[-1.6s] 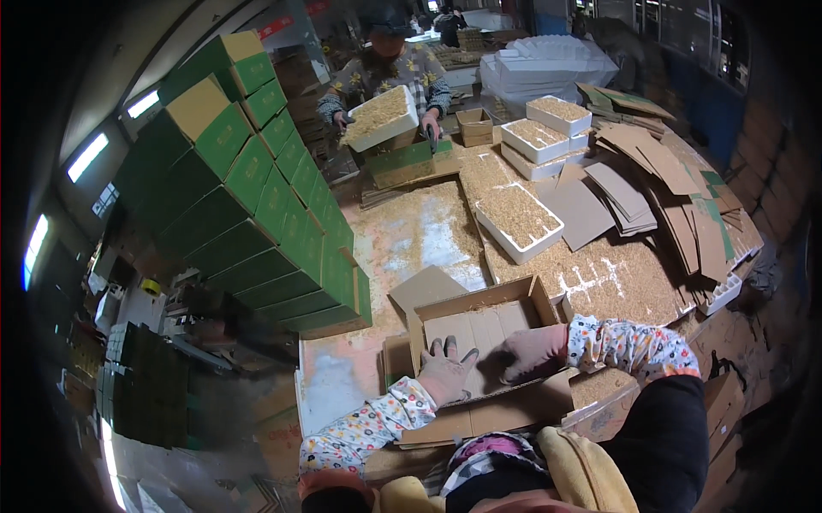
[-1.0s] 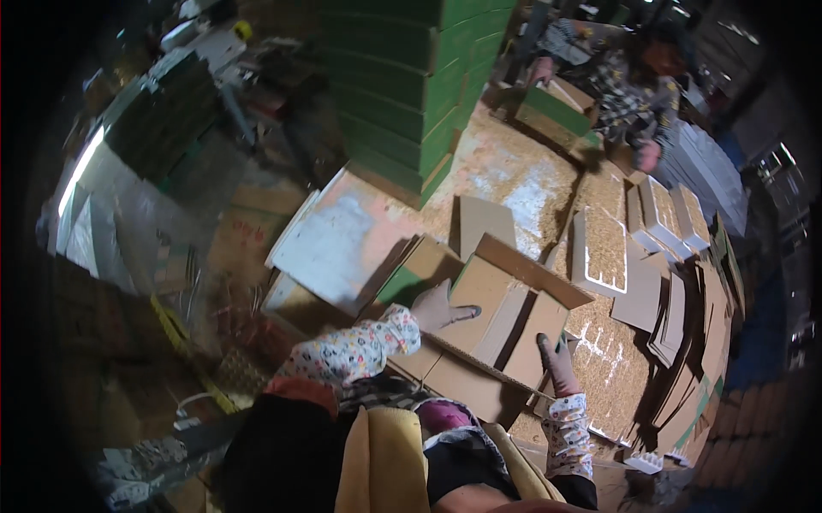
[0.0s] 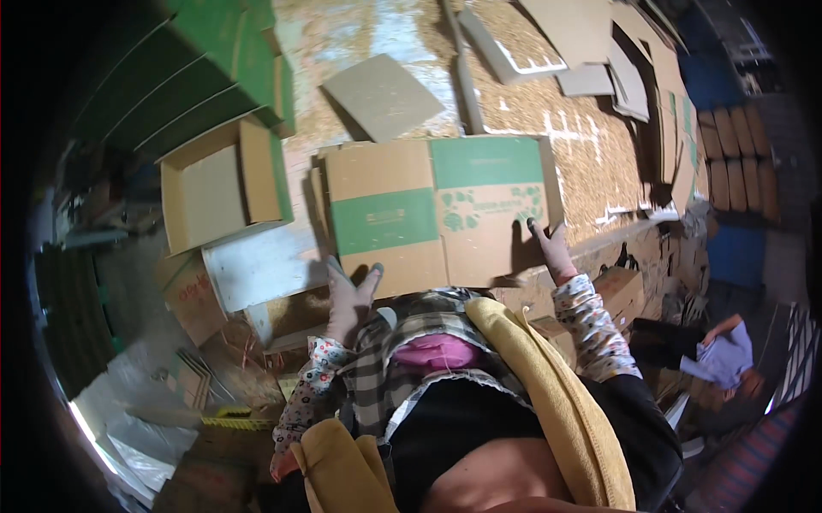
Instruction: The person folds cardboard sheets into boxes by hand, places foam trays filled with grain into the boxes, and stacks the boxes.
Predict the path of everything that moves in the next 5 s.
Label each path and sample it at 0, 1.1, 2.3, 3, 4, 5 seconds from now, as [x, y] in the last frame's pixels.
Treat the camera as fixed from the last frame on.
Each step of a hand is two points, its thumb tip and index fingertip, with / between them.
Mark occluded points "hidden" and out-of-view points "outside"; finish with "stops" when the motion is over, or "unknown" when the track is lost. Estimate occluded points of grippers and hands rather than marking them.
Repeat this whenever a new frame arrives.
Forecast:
green and brown cardboard box: [437, 213] [442, 200] [417, 197] [441, 231] [486, 173] [450, 170]
white foam tray of grain: hidden [629, 198] [564, 191] [465, 173] [427, 207] hidden
left hand: [375, 273]/[322, 259] [393, 207]/[333, 177] [362, 171]/[348, 129] [388, 129]/[395, 120] [406, 116]/[380, 101] [312, 196]/[310, 195]
right hand: [523, 225]/[543, 211] [537, 224]/[529, 161] [584, 224]/[571, 215] [528, 149]/[528, 141] [459, 176]/[463, 176] [518, 160]/[498, 160]

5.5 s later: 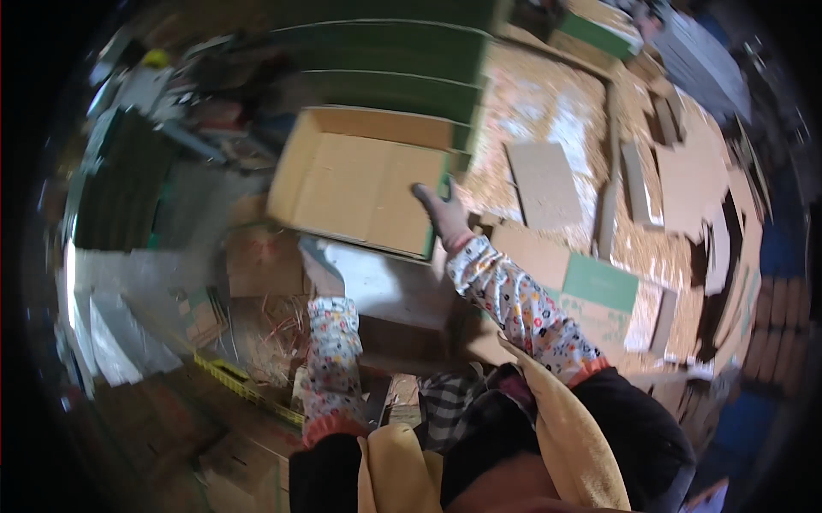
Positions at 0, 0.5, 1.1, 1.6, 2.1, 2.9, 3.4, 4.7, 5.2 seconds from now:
green and brown cardboard box: [563, 282] [594, 318] [677, 287] [600, 295] [599, 322] [587, 291] [573, 299] [578, 310] [582, 318]
white foam tray of grain: [683, 324] [683, 324] [683, 324] [683, 324] [683, 324] [683, 324] [668, 318] [614, 261] [617, 286]
left hand: [298, 252]/[299, 240] [490, 351]/[484, 303] [647, 276]/[618, 272] [630, 365]/[591, 357] [584, 293]/[539, 267] [535, 240]/[544, 206] [534, 239]/[524, 206] [554, 195]/[557, 183] [557, 220]/[547, 214]
right hand: [411, 198]/[429, 184] [629, 367]/[630, 359] [708, 265]/[723, 243] [640, 247]/[661, 224] [631, 351]/[655, 309] [656, 323]/[661, 320] [657, 354]/[658, 345] [680, 262]/[670, 269] [658, 280]/[653, 264]

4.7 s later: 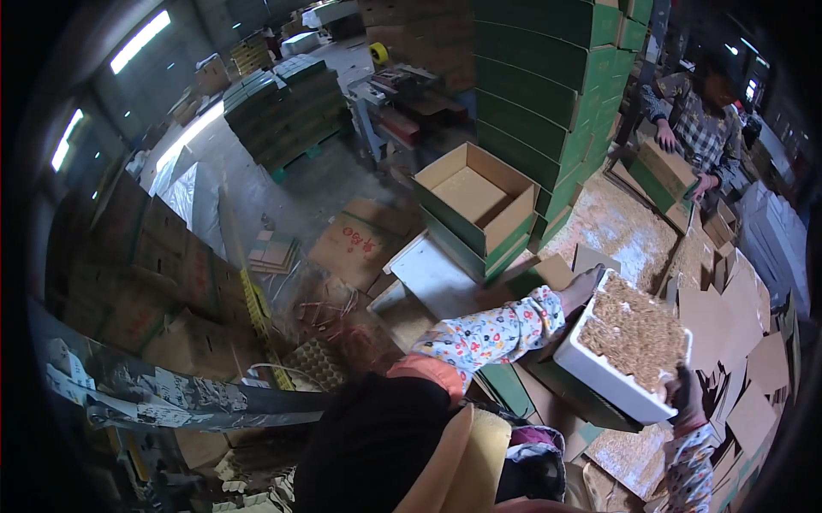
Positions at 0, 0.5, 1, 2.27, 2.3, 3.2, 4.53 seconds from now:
green and brown cardboard box: [581, 385] [579, 381] [577, 377] [605, 337] [604, 338] [616, 312] hidden
green and brown cardboard sheet: [533, 378] [533, 378] [533, 378] [533, 378] [533, 378] [533, 378] [643, 368]
white foam tray of grain: [627, 344] [612, 334] [610, 328] hidden hidden hidden hidden
left hand: [601, 277]/[607, 271] [590, 268]/[587, 272] [584, 270]/[590, 264] [569, 366]/[596, 345] [566, 363]/[592, 344] [434, 196]/[437, 189] [584, 259]/[570, 271]
right hand: [685, 368]/[674, 374] [656, 357]/[656, 345] [658, 336]/[662, 333] [600, 382]/[602, 359] [597, 380]/[601, 355] [635, 356]/[629, 346] [695, 382]/[701, 402]

